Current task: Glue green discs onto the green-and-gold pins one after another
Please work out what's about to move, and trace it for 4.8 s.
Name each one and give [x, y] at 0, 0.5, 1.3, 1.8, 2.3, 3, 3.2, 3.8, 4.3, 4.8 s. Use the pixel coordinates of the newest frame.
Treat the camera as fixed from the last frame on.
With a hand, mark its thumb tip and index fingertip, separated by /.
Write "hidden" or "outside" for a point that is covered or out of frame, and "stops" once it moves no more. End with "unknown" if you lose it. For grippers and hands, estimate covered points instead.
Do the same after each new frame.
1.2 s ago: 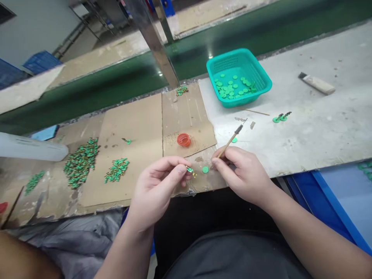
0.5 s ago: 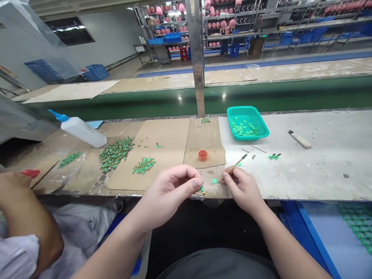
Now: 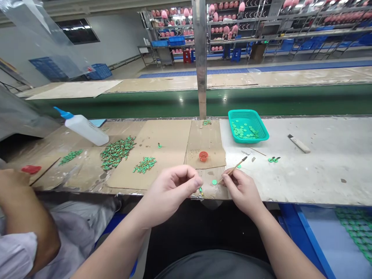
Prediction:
wooden stick tool with dark tip: [234, 169] [234, 168] [241, 164] [245, 162] [245, 162] [246, 162] [242, 163] [231, 167] [226, 167] [230, 166]
left hand: [205, 178]/[193, 192] [208, 177]/[196, 190] [212, 175]/[216, 177] [215, 176]/[219, 178] stops
right hand: [223, 174]/[223, 183] [223, 173]/[225, 183] [229, 171]/[230, 178] [232, 170]/[232, 177] [231, 170]/[233, 178] [231, 170]/[233, 177] [229, 172]/[232, 182] [221, 175]/[221, 182] [220, 175]/[219, 182] [222, 174]/[223, 183]

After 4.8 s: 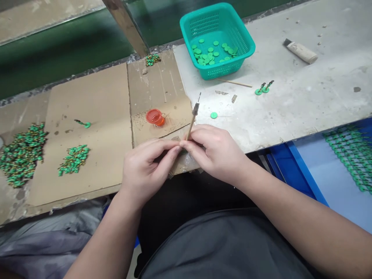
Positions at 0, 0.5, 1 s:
wooden stick tool with dark tip: [192, 124] [202, 120] [195, 128]
right hand: [182, 142]/[187, 154] [184, 141]/[196, 155] [179, 146]/[184, 158]

